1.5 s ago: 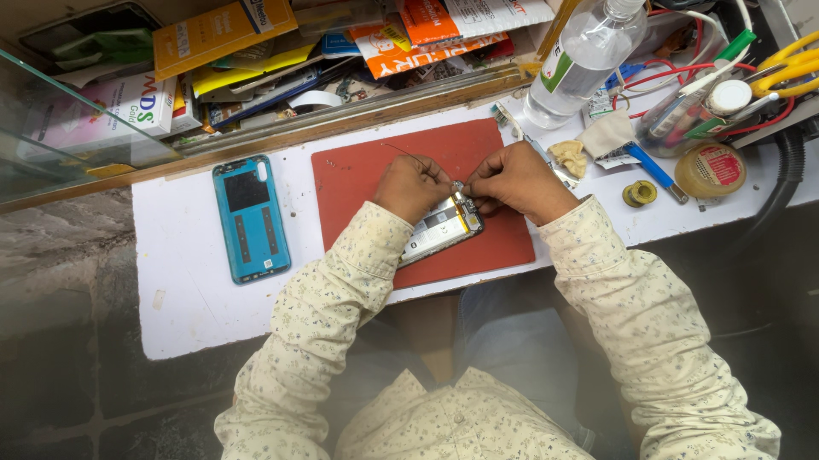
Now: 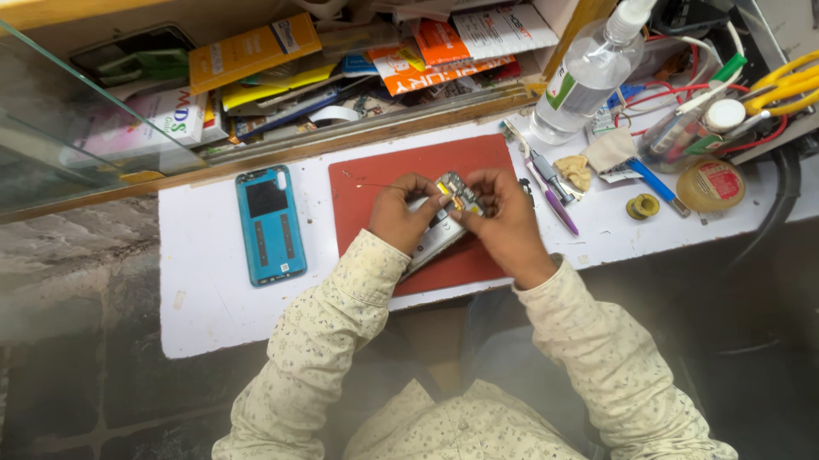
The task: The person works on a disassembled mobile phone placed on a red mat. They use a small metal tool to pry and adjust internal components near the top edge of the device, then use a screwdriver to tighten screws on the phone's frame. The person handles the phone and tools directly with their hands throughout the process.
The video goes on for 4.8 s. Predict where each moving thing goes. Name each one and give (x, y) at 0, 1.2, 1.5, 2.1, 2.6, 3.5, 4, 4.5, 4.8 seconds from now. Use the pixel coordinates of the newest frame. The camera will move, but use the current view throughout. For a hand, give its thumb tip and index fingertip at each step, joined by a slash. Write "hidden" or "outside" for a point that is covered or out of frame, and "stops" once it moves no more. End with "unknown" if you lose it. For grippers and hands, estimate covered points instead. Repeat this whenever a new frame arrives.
opened smartphone with exposed battery: (442, 225) (435, 181) stops
left hand: (446, 197)/(438, 194) (406, 138)/(402, 134) (402, 133)/(399, 132) (401, 131)/(398, 129) (394, 127)/(398, 122) (373, 120)/(386, 129) (394, 125)/(396, 124) (407, 130)/(401, 131) (405, 131)/(398, 130)
right hand: (452, 212)/(465, 180) (433, 132)/(438, 114) (427, 131)/(430, 116) (421, 125)/(427, 113) (426, 126)/(432, 115) (425, 125)/(429, 113) stops

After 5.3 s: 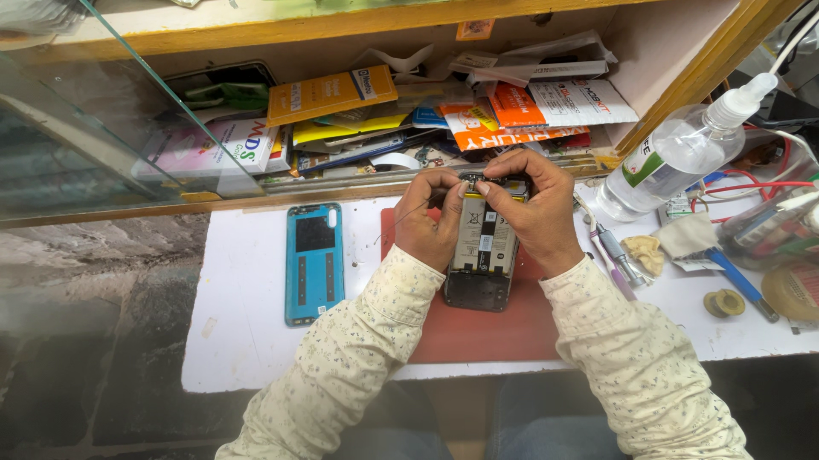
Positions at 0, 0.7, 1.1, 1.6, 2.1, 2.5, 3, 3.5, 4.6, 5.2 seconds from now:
left hand: (465, 187)/(458, 184) (465, 191)/(456, 188) (466, 191)/(455, 189) (465, 190)/(454, 187) (461, 191)/(452, 188) (460, 190)/(450, 188) (461, 195)/(456, 191) (472, 201)/(455, 180) (471, 196)/(469, 185) (471, 214)/(476, 182)
right hand: (481, 188)/(490, 178) (479, 191)/(489, 180) (477, 189)/(489, 181) (475, 191)/(487, 183) (472, 193)/(481, 183) (481, 189)/(475, 176) (485, 185)/(480, 172) (500, 177)/(497, 161) (490, 178)/(502, 173) (494, 173)/(510, 172)

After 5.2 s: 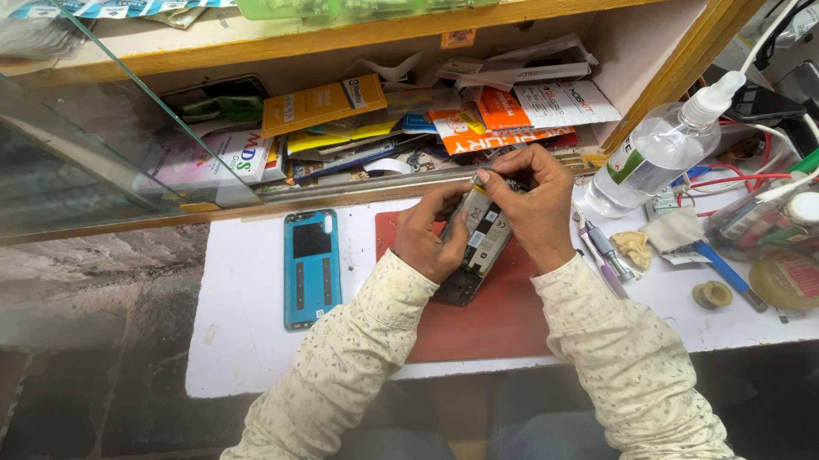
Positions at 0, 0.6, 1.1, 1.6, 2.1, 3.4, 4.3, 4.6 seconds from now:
opened smartphone with exposed battery: (477, 235) (475, 239) (474, 240) (474, 240) (471, 239) (453, 251) stops
left hand: (463, 215)/(466, 185) (439, 174)/(461, 185) (478, 178)/(484, 202) (471, 203)/(478, 210) (442, 236)/(450, 237) (427, 241)/(424, 228) (424, 234)/(420, 230) (422, 236)/(420, 232)
right hand: (484, 175)/(500, 174) (489, 176)/(492, 164) (488, 177)/(490, 167) (487, 178)/(488, 167) (487, 177)/(489, 165) (495, 218)/(494, 217) stops

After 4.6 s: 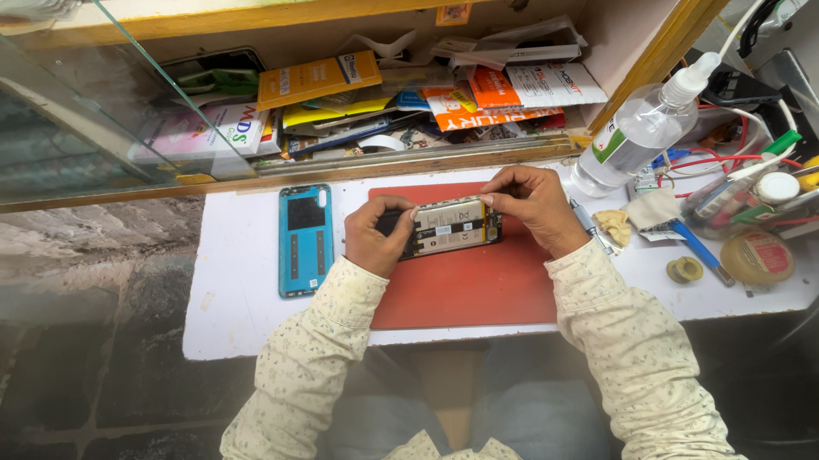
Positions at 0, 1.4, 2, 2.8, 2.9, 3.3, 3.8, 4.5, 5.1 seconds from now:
opened smartphone with exposed battery: (443, 227) (438, 234) (442, 237) (450, 256) (450, 258) (452, 268) stops
grey metal precision screwdriver: (586, 221) (586, 221) (586, 221) (586, 221) (586, 221) (586, 221) (586, 221) (586, 221) (613, 201)
left hand: (413, 211)/(411, 208) (398, 226)/(394, 197) (406, 221)/(400, 191) (421, 255)/(402, 226) (422, 257)/(403, 230) (421, 268)/(405, 242) stops
right hand: (487, 199)/(487, 192) (429, 207)/(440, 203) (427, 211)/(438, 213) (442, 226)/(448, 230) (441, 227)/(447, 232) (442, 241)/(451, 237) (543, 218)/(544, 209) (628, 238)/(634, 228) (602, 206)/(619, 193)

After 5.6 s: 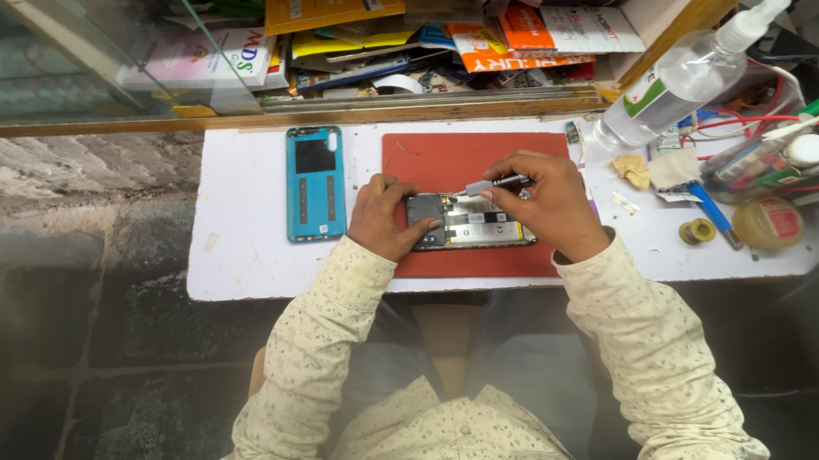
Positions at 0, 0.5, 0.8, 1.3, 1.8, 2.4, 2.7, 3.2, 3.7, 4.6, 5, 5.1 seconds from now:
grey metal precision screwdriver: (493, 185) (484, 180) (454, 175) (447, 178) (447, 178) (464, 168) (485, 176) (532, 152) (530, 155) stops
left hand: (435, 225)/(414, 191) (439, 227)/(417, 193) (439, 228)/(417, 194) (438, 227)/(417, 193) (437, 227)/(416, 193) (438, 227)/(418, 193) (438, 226)/(417, 190) (445, 239)/(416, 191) (443, 247)/(415, 194) (443, 244)/(426, 193) (439, 240)/(428, 194) (439, 240)/(428, 196)
right hand: (488, 195)/(490, 178) (483, 190)/(480, 177) (450, 186)/(452, 167) (438, 180)/(445, 155) (441, 179)/(443, 153) (453, 183)/(453, 162) (481, 190)/(478, 172) (523, 165)/(527, 145) (483, 186)/(483, 177) (456, 202)/(446, 201) stops

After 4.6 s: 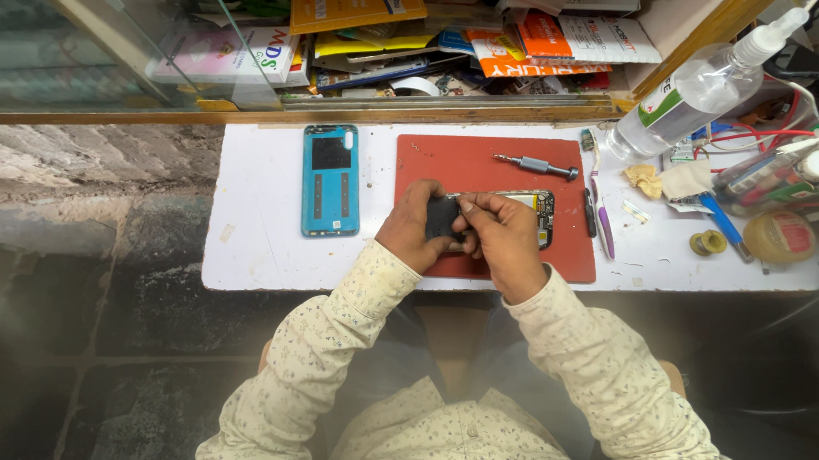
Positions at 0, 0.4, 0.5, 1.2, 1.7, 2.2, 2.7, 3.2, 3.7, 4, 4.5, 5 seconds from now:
left hand: (452, 246)/(438, 194) (449, 241)/(440, 195) (448, 241)/(440, 197) (460, 242)/(452, 187) (464, 212)/(450, 189) (463, 212)/(450, 188) (450, 223)/(442, 176) (458, 223)/(442, 178) (462, 223)/(447, 185) (460, 222)/(447, 189) (458, 216)/(448, 187) (466, 217)/(450, 190)
right hand: (467, 204)/(457, 203) (467, 208)/(459, 202) (465, 210)/(456, 205) (476, 203)/(476, 188) (472, 198)/(473, 191) (465, 196)/(471, 189) (535, 172)/(540, 155) (536, 172)/(537, 154) (472, 219)/(461, 206) (474, 214)/(462, 205) (467, 211)/(455, 206) (473, 200)/(475, 185)

